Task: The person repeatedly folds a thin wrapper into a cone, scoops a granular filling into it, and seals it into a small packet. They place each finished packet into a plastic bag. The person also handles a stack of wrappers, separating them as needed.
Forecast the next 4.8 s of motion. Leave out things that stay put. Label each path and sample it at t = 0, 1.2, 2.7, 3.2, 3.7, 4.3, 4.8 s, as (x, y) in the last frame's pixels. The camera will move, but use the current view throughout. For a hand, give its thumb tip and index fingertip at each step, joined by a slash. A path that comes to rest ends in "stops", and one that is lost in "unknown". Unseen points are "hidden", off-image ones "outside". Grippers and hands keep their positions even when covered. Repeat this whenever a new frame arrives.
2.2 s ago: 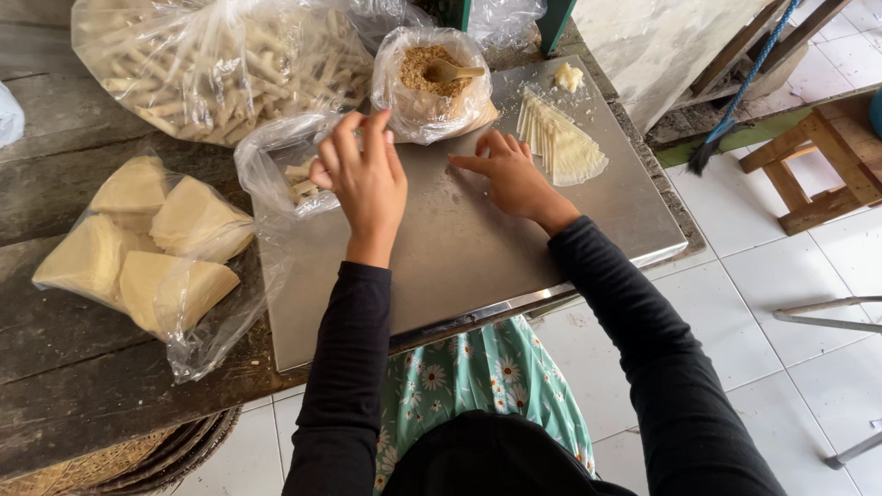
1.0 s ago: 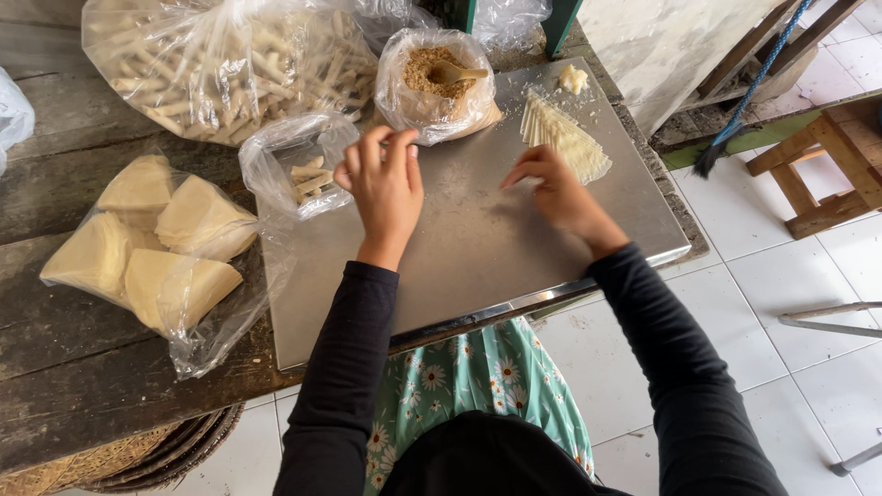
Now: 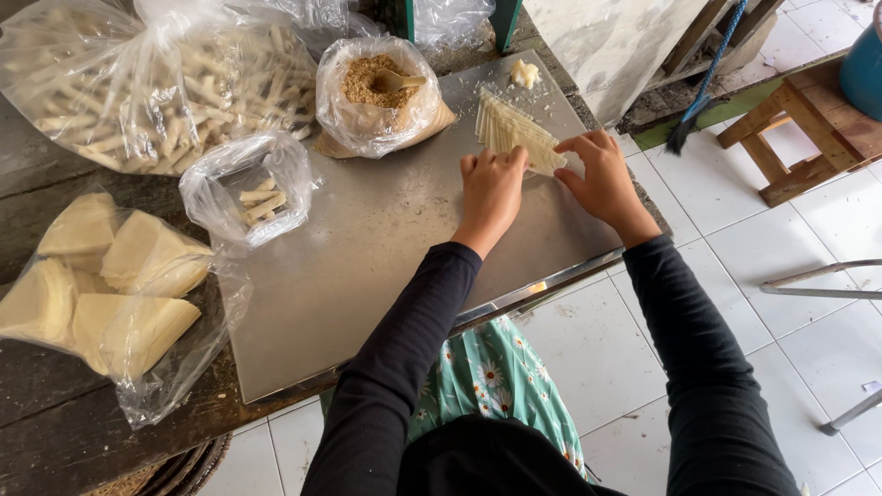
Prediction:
small plastic spoon: (395, 81) (391, 67) (450, 188) (456, 202) (392, 76) (379, 88) (379, 88)
thin triangular pastry wrapper: (546, 156) (422, 203) (425, 206) (426, 204) (425, 209) (429, 206) (443, 205)
left hand: (518, 168)/(522, 166) (403, 213)/(394, 204) (399, 214)/(392, 203) (402, 213)/(395, 201) (401, 206)/(398, 200) (408, 215)/(408, 202) (411, 217)/(411, 202)
right hand: (557, 173)/(558, 148) (382, 55)/(381, 48) (480, 171)/(469, 177) (489, 215)/(480, 209) (410, 94)/(404, 81) (475, 207)/(460, 213) (497, 203)/(482, 206)

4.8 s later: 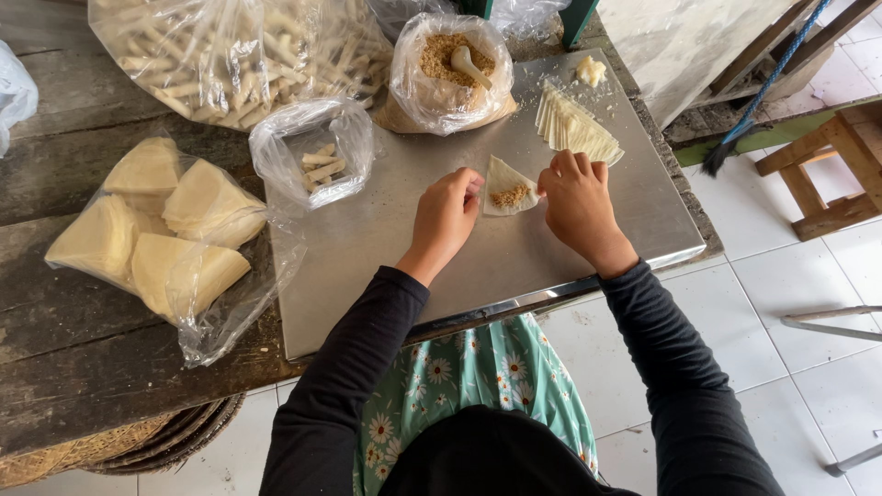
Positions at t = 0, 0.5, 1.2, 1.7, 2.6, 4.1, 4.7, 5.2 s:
left hand: (476, 198)/(478, 183) (490, 207)/(487, 208) (502, 193)/(499, 184) (511, 211)/(503, 203) (500, 196)/(499, 195) (501, 186)/(490, 189) stops
right hand: (560, 195)/(545, 196) (553, 181)/(553, 184) (541, 197)/(543, 192) (524, 197)/(521, 187) (513, 202)/(509, 195) (511, 189)/(510, 182) stops

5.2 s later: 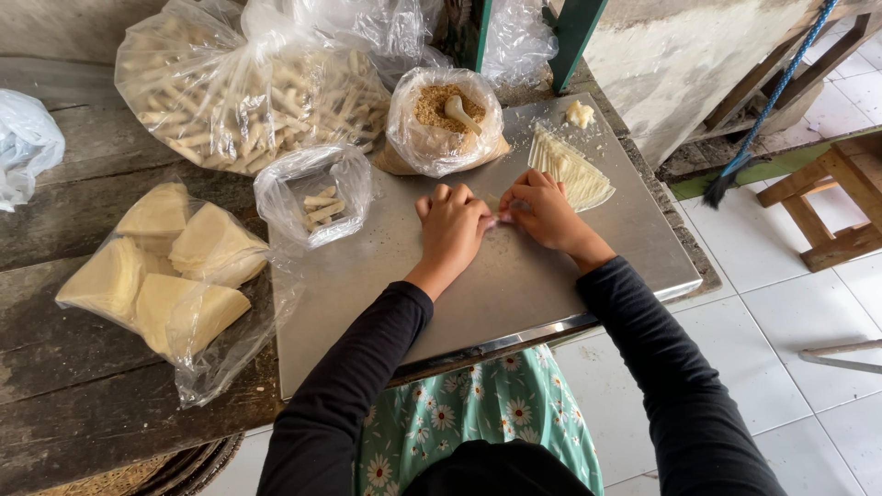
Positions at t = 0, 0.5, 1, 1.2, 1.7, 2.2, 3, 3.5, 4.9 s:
small plastic spoon: (460, 113) (460, 113) (460, 113) (460, 113) (460, 113) (460, 113) (460, 113) (460, 113) (457, 93)
thin triangular pastry wrapper: (496, 215) (486, 203) (482, 192) (492, 188) (464, 183) (306, 169) hidden hidden hidden
thin triangular pastry wrapper: hidden hidden hidden hidden hidden hidden (572, 184) (534, 190) (474, 220)
left hand: (496, 221)/(487, 217) (485, 203)/(479, 202) (468, 199)/(479, 186) (485, 197)/(483, 187) (457, 185)/(452, 189) (300, 188)/(292, 193) (559, 210)/(559, 201) (468, 197)/(482, 183) (459, 225)/(450, 220)
right hand: (504, 217)/(502, 209) (494, 194)/(493, 193) (513, 198)/(488, 182) (525, 195)/(497, 164) (524, 207)/(480, 202) (566, 151)/(567, 151) (587, 181)/(590, 178) (538, 171)/(532, 165) (480, 63)/(468, 75)

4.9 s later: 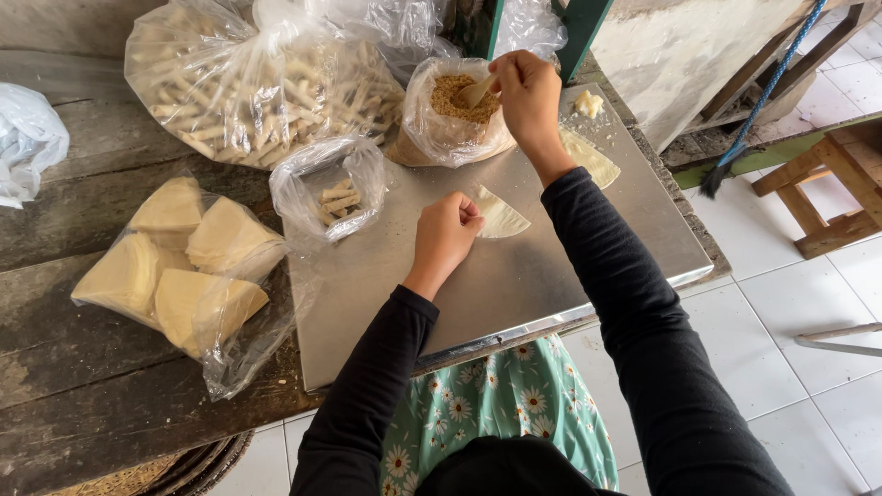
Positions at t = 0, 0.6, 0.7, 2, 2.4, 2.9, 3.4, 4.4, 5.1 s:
small plastic spoon: (481, 88) (525, 124) (527, 149) (522, 104) (474, 109) stops
right hand: (506, 58)/(493, 70) (576, 102)/(560, 109) (576, 129)/(559, 135) (557, 116)/(547, 104) (511, 201)/(518, 189) (531, 225)/(534, 224) (509, 236)/(496, 227) (495, 223)/(503, 215) (499, 222)/(501, 217)

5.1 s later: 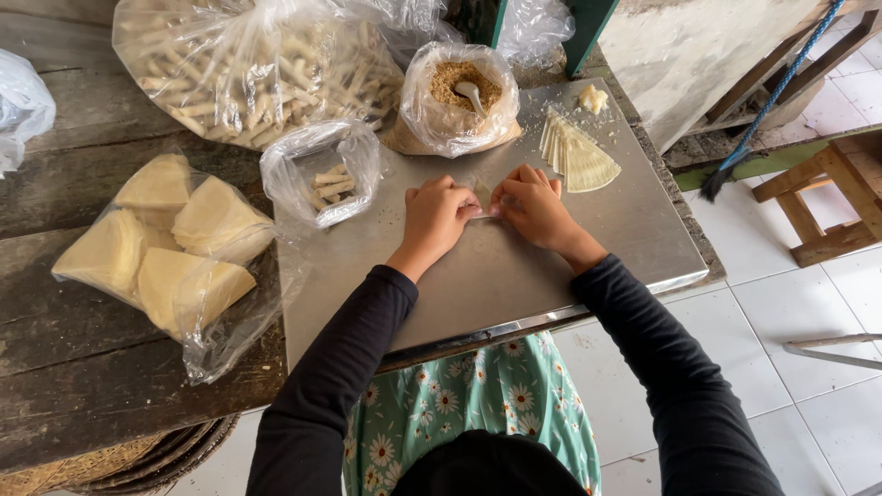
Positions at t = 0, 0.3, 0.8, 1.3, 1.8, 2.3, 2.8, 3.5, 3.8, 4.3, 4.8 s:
thin triangular pastry wrapper: (482, 207) (482, 197) (482, 199) (477, 184) (460, 172) hidden hidden hidden hidden hidden hidden
thin triangular pastry wrapper: hidden hidden hidden hidden hidden hidden (587, 166) (579, 148) (495, 188) (504, 193) (502, 194)
left hand: (483, 211)/(477, 207) (480, 206)/(468, 204) (476, 198)/(469, 196) (467, 173)/(451, 165) (460, 177)/(439, 180) (401, 149)/(381, 138) (569, 186)/(574, 170) (538, 172)/(539, 167) (483, 183)/(481, 192) (488, 200)/(477, 190) (485, 201)/(474, 188)
right hand: (493, 212)/(495, 207) (490, 199)/(496, 196) (494, 198)/(494, 194) (478, 174)/(494, 163) (576, 126)/(581, 129) (582, 197)/(585, 182) (589, 163)/(591, 157) (593, 124)/(590, 123) (497, 207)/(496, 206) (486, 113)/(479, 90) (475, 66)/(476, 61)

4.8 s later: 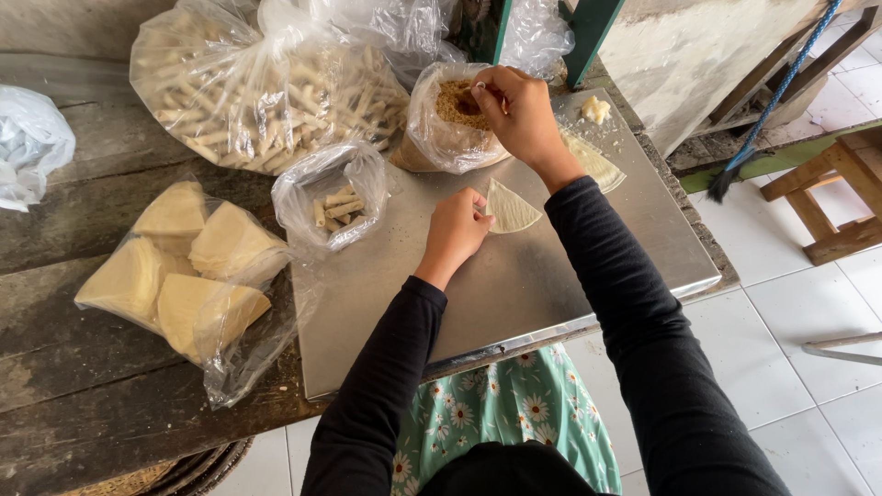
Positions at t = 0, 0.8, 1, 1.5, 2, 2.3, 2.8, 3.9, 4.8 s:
small plastic spoon: (473, 99) (515, 89) (561, 134) (525, 210) (540, 224) (539, 126) (483, 111) stops
left hand: (492, 217)/(481, 204) (486, 223)/(481, 205) (484, 225)/(481, 207) (486, 225)/(482, 205) (490, 224)/(482, 204) (486, 214)/(483, 203) (499, 222)/(492, 215) (503, 222)/(496, 216) (496, 215)/(483, 216)
right hand: (479, 89)/(479, 84) (567, 76)/(552, 80) (615, 126)/(597, 127) (555, 209)/(548, 208) (566, 248)/(559, 239) (579, 137)/(569, 128) (533, 208)/(543, 198) (510, 239)/(504, 224) (506, 209)/(513, 209)

